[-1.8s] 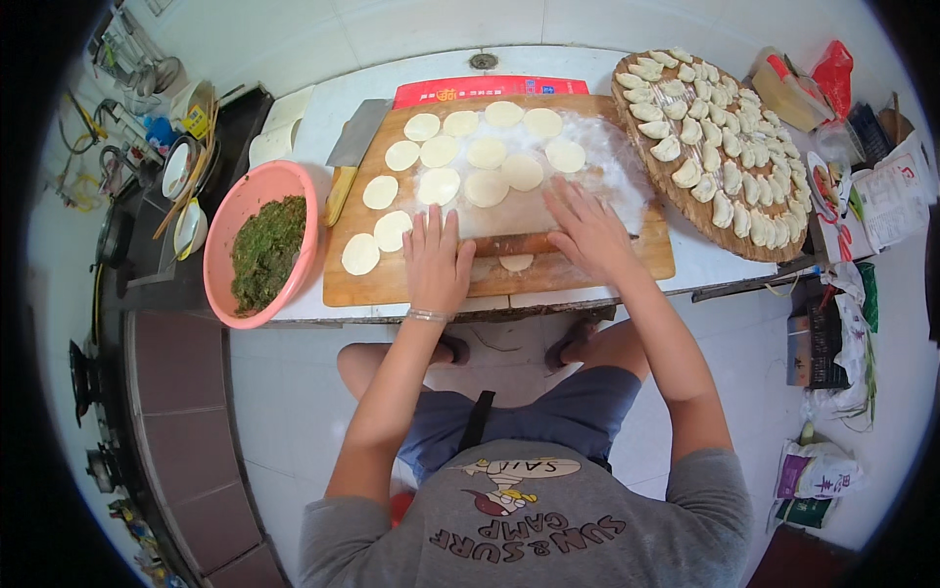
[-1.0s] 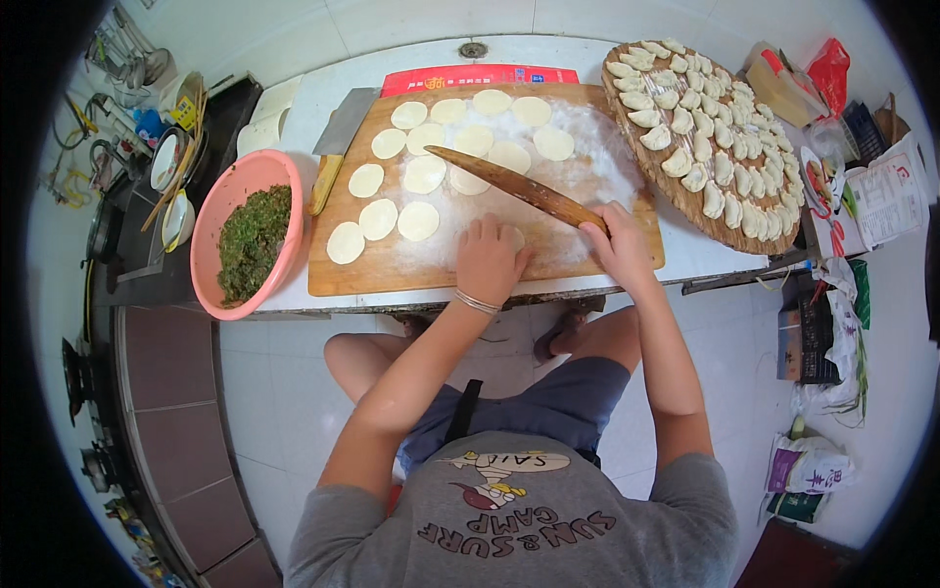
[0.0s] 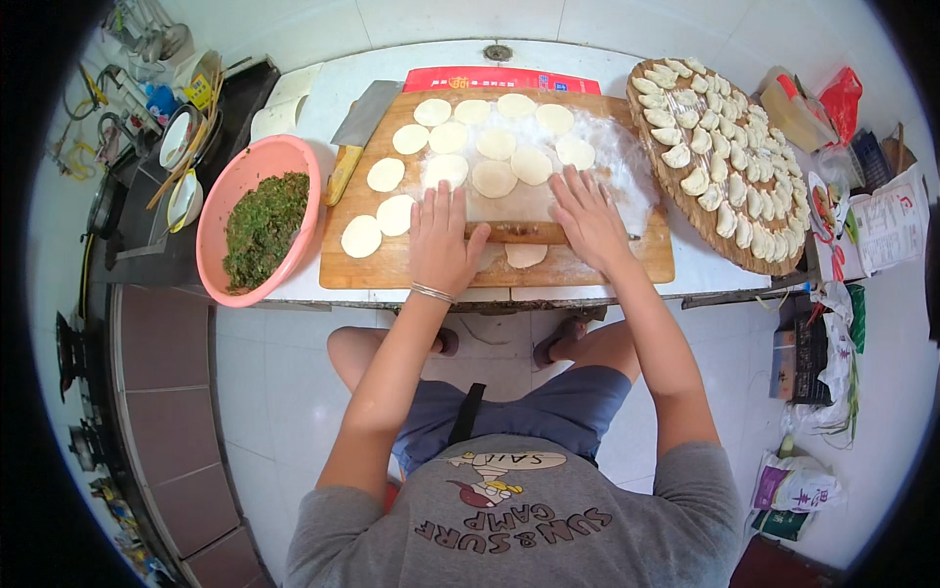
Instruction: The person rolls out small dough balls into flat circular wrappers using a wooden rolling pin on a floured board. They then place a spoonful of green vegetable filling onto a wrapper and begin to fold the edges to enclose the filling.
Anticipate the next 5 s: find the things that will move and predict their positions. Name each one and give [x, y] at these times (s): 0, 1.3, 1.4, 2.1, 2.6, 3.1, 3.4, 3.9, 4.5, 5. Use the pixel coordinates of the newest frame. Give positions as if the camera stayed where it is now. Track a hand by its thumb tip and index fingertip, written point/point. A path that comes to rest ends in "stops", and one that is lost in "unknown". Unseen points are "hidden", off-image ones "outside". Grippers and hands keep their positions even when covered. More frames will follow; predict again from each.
wooden rolling pin: [519, 232] [521, 229] [521, 235] [545, 195] [541, 254] [528, 261] [540, 234] [566, 193] [563, 181] [565, 184]
round dough wrapper: [526, 251] [526, 251] [526, 251] [529, 244] [530, 248] [530, 248] [530, 248] [551, 240] [521, 239] [523, 241]
left hand: [480, 237]/[456, 193] [474, 233]/[453, 194] [476, 239]/[454, 200] [533, 256]/[515, 233] [485, 263]/[480, 224] [488, 266]/[477, 221] [499, 241]/[483, 200] [559, 273]/[555, 237] [500, 270]/[513, 236] [524, 289]/[516, 238]
right hand: [556, 220]/[556, 182] [555, 231]/[558, 193] [557, 232]/[560, 188] [593, 238]/[601, 230] [582, 266]/[590, 247] [565, 267]/[566, 225] [574, 256]/[581, 239] [604, 235]/[607, 229] stops

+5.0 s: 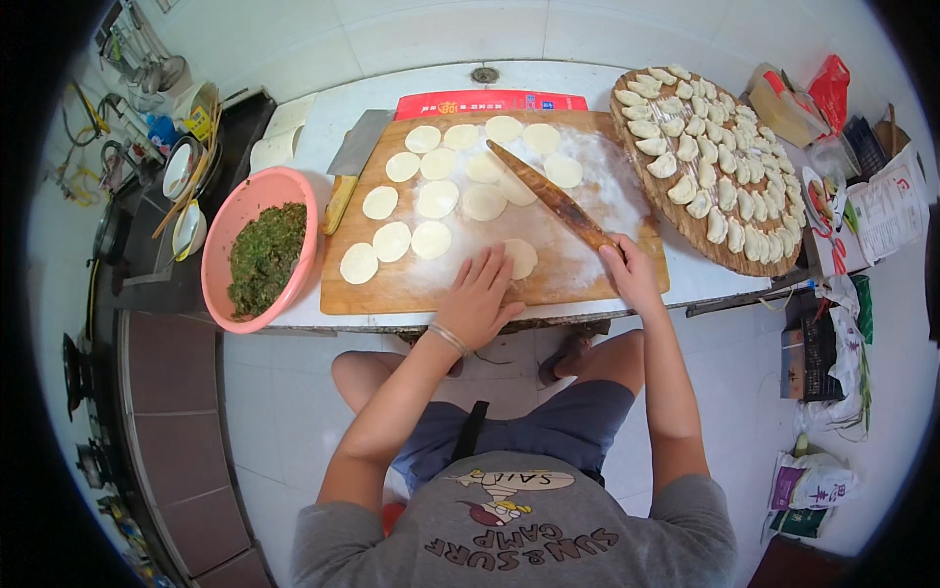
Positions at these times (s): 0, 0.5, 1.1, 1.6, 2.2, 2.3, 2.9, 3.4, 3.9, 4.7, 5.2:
wooden rolling pin: [557, 200] [534, 240] [523, 271] [536, 208] [551, 212] stops
left hand: [520, 306]/[510, 256] [490, 291]/[470, 241] [475, 285]/[459, 240] [525, 304]/[514, 254] [526, 276]/[514, 237] [526, 281]/[514, 240] [539, 286]/[525, 247] [546, 294]/[529, 247] [542, 315]/[533, 262] [526, 321]/[523, 269] [533, 293]/[522, 246]
right hand: [602, 247]/[602, 243] [585, 266]/[590, 248] [557, 280]/[559, 246] [583, 251]/[593, 238] [595, 257]/[605, 247] stops

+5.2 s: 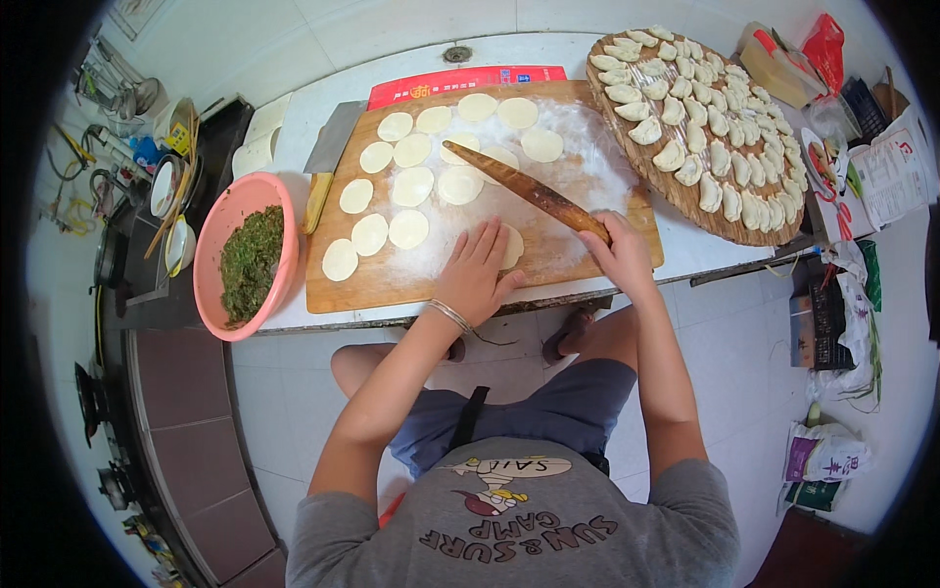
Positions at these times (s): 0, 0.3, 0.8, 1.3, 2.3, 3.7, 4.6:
wooden rolling pin: [533, 193] [533, 192] [534, 193] [535, 192] [502, 264] [506, 271] [532, 181]
left hand: [519, 276]/[505, 228] [519, 271]/[502, 226] [511, 267]/[497, 226] [496, 238]/[492, 219] [444, 267]/[426, 225] [455, 279]/[434, 241] [514, 303]/[510, 250]
right hand: [582, 233]/[593, 223] [581, 233]/[592, 223] [581, 233]/[592, 225] [580, 232]/[592, 224] [541, 270]/[549, 244] [548, 265]/[557, 247] [581, 232]/[590, 214]

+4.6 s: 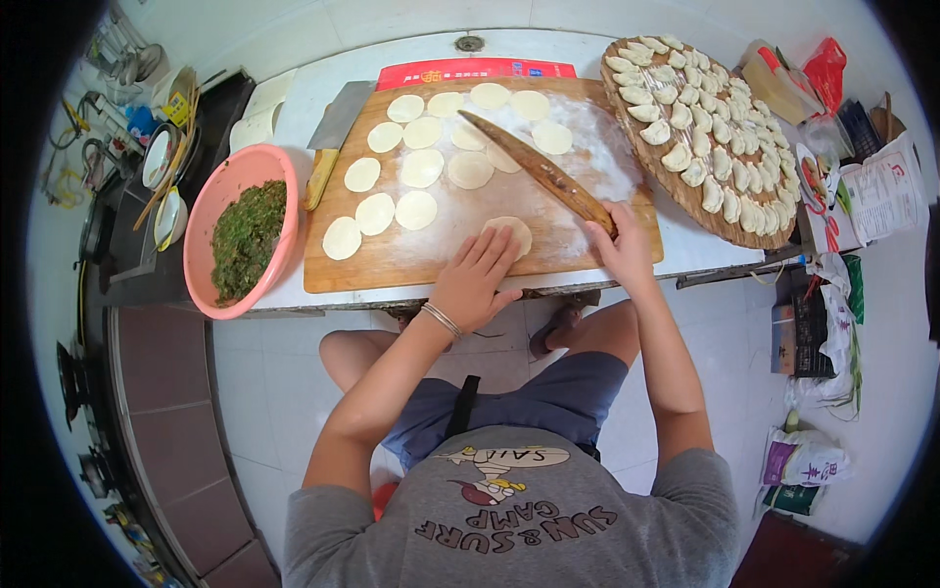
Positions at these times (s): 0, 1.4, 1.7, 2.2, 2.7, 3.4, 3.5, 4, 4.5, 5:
wooden rolling pin: [545, 172] [514, 225] [525, 220] [614, 157] [611, 157] [623, 164] stops
round dough wrapper: [508, 237] [508, 242] [508, 242] [513, 241] [511, 241] [468, 233] [455, 242] [344, 297] [274, 314] [212, 302]
left hand: [517, 291]/[516, 239] [475, 241]/[457, 196] [494, 276]/[477, 221] [520, 265]/[513, 221] [510, 238]/[505, 212] [462, 227]/[457, 222] [445, 235]/[444, 227] [324, 297]/[332, 275] [253, 312]/[265, 293] [197, 291]/[215, 280]
right hand: [587, 225]/[595, 209] [559, 236]/[563, 213] [569, 248]/[575, 224] [624, 215]/[640, 196] [617, 206]/[635, 182] [567, 237]/[574, 211] [552, 244]/[556, 219] [325, 255]/[331, 224] [254, 245]/[268, 240] [265, 246]/[276, 247]

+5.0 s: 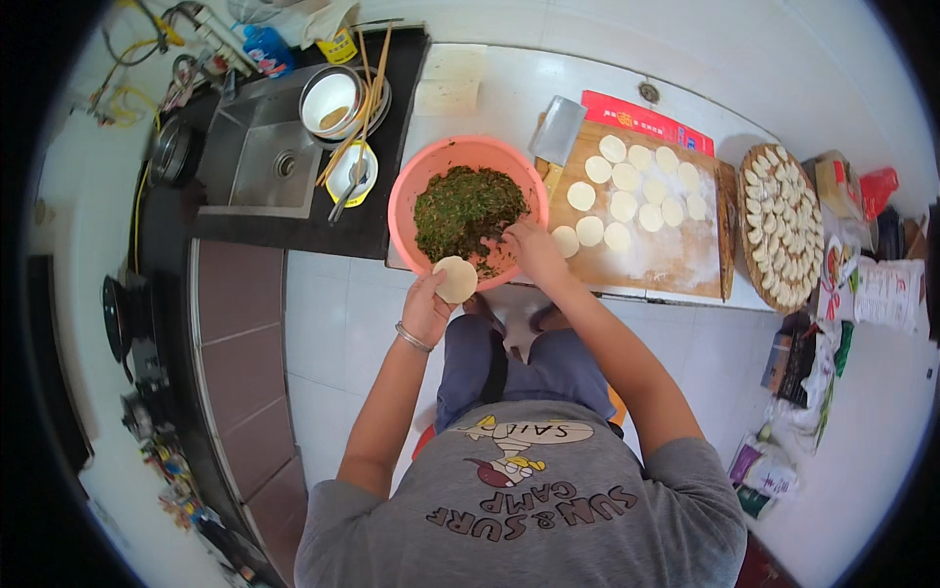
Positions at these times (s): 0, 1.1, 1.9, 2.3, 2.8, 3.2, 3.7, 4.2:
round dough wrapper: [454, 279] [431, 236] [442, 233] [466, 237] [469, 239] [470, 231] [475, 230] [481, 234]
metal spoon: [499, 241] [489, 250] [529, 244] [511, 248] [486, 272] [501, 274] [502, 264] [494, 268]
spoonful of green filling: hidden hidden [481, 230] [464, 221] [464, 238] [471, 230] [475, 230] [479, 235]
left hand: [441, 269]/[453, 258] [424, 222]/[439, 220] [427, 206]/[451, 212] [445, 199]/[484, 216] [449, 198]/[485, 225] [456, 194]/[491, 212] [457, 196]/[493, 211] [460, 200]/[495, 213]
right hand: [501, 236]/[507, 236] [493, 260]/[494, 255] [557, 245]/[543, 246] [525, 267]/[518, 252] [499, 313]/[491, 292] [532, 297]/[530, 279] [516, 301]/[516, 280] [504, 310]/[499, 286]

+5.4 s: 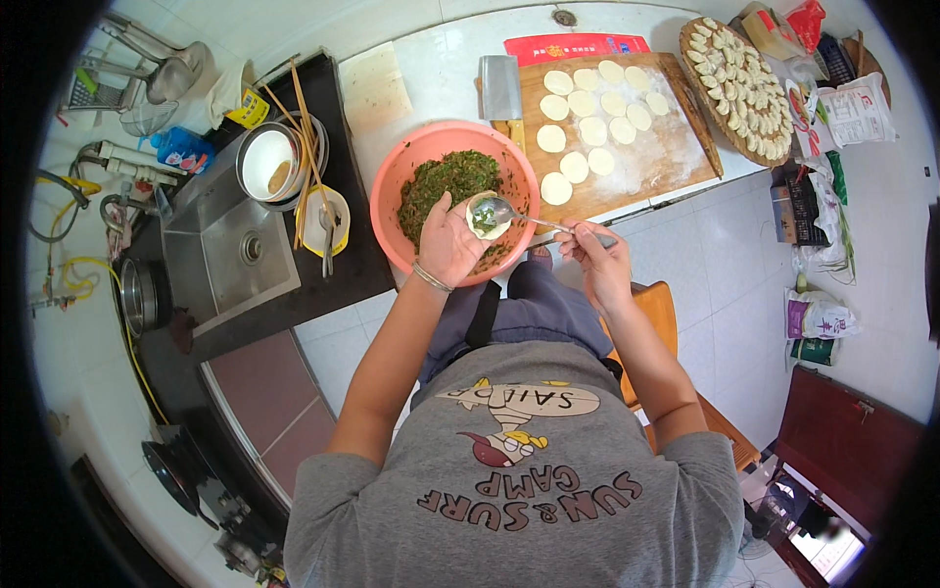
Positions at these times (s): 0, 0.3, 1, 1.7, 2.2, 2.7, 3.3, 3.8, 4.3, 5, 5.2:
round dough wrapper: [488, 216] [484, 219] [485, 221] [483, 210] [481, 212] [482, 214] [489, 214] [488, 216] [491, 216] [469, 223] [477, 223]
metal spoon: [540, 222] [548, 215] [522, 228] [519, 243] [563, 213] [526, 231] [527, 234] [564, 222] [530, 236] [523, 218] [517, 220]
left hand: [448, 191]/[493, 190] [447, 193]/[489, 191] [449, 191]/[493, 194] [434, 185]/[488, 186] [435, 187]/[488, 188] [437, 190]/[487, 189] [445, 190]/[493, 191] [444, 189]/[494, 191] [449, 189]/[497, 190] [431, 202]/[474, 200] [439, 199]/[483, 198]
right hand: [581, 226]/[563, 222] [582, 230]/[570, 220] [551, 272]/[536, 258] [556, 263]/[544, 256] [599, 222]/[595, 210] [555, 254]/[545, 247] [555, 255]/[543, 248] [587, 235]/[580, 231] [556, 249]/[544, 245] [540, 212]/[532, 214] [539, 217]/[535, 215]

